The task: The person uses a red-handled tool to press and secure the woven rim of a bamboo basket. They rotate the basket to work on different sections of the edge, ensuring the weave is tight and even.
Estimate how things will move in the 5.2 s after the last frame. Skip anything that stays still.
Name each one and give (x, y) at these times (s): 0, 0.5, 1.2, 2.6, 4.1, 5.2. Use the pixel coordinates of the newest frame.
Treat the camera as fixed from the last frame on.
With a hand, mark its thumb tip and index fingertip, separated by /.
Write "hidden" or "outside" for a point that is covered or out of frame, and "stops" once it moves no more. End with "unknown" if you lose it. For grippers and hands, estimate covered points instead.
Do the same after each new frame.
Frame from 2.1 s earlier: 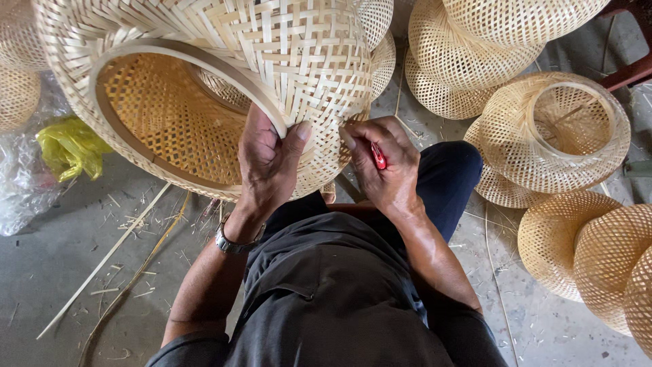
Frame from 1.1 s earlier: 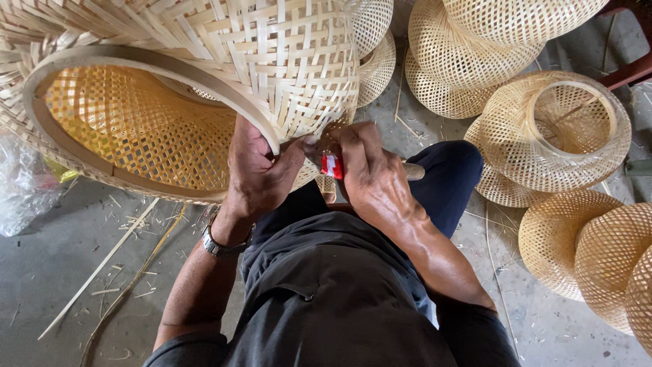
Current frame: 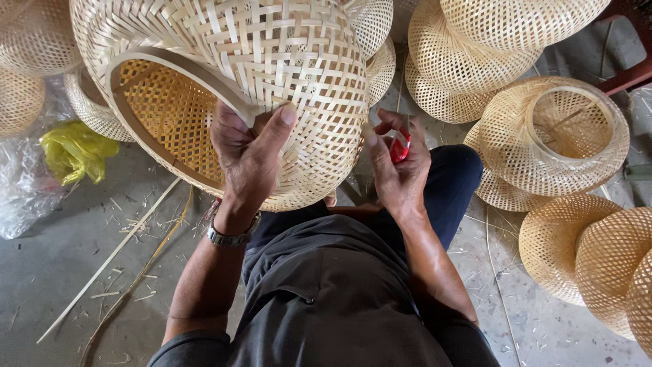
woven bamboo basket: (222, 94) (233, 86) (233, 89) (251, 91) (206, 73) (209, 75)
red-handled tool: (398, 149) (386, 142) (386, 129) (370, 146) (362, 155) (358, 156)
left hand: (287, 113)/(269, 96) (280, 110)/(275, 104) (296, 121)/(286, 92) (293, 116)/(289, 105) (325, 137)/(293, 107) (314, 124)/(291, 100)
right hand: (370, 135)/(382, 114) (347, 145)/(382, 90) (348, 128)/(376, 84) (331, 145)/(375, 95) (351, 167)/(361, 141) (352, 163)/(371, 135)

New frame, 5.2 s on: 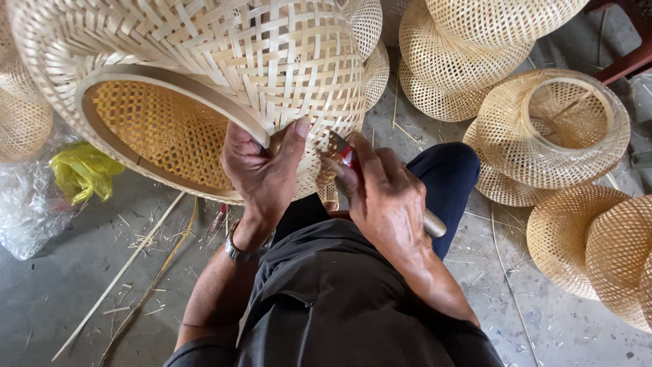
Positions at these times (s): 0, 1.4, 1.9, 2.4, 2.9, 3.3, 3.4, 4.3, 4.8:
woven bamboo basket: (194, 87) (209, 94) (218, 101) (206, 108) (209, 103) (204, 104) (204, 104) (193, 94) (185, 96)
red-handled tool: (346, 155) (361, 122) (363, 132) (379, 146) (369, 149) (360, 149) (360, 149) (391, 146) (364, 143)
left hand: (300, 126)/(276, 104) (284, 129)/(286, 135) (188, 74)/(207, 74) (245, 66)/(225, 33) (271, 60)/(257, 25) (273, 56)/(256, 21) (273, 59)/(255, 22) (285, 71)/(260, 32) (298, 77)/(268, 27)
right hand: (341, 162)/(357, 133) (324, 146)/(351, 78) (328, 154)/(354, 91) (338, 153)/(342, 122) (331, 173)/(324, 133) (327, 172)/(322, 135) (328, 172)/(323, 135) (339, 148)/(348, 115) (323, 158)/(320, 126)

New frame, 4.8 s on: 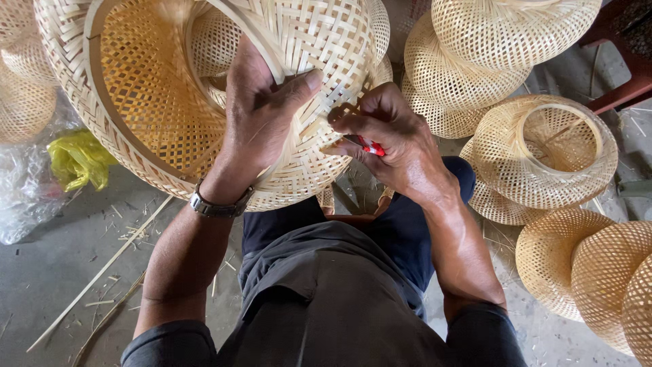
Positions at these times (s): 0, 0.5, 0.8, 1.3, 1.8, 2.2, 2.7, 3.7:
woven bamboo basket: (209, 87) (221, 84) (225, 81) (235, 98) (255, 103) (260, 108) (257, 106) (250, 75)
red-handled tool: (373, 148) (409, 120) (378, 115) (368, 123) (387, 128) (377, 140) (406, 120) (382, 136)
left hand: (318, 79)/(295, 30) (312, 91)/(294, 39) (304, 106)/(290, 63) (302, 119)/(282, 75) (311, 143)/(298, 97) (306, 153)/(297, 104) (312, 160)/(302, 114) (265, 73)/(261, 92)
right hand: (332, 159)/(333, 127) (359, 123)/(376, 89) (341, 135)/(371, 67) (329, 139)/(360, 79) (343, 150)/(347, 110) (339, 163)/(337, 125) (355, 142)/(380, 86) (345, 141)/(366, 93)

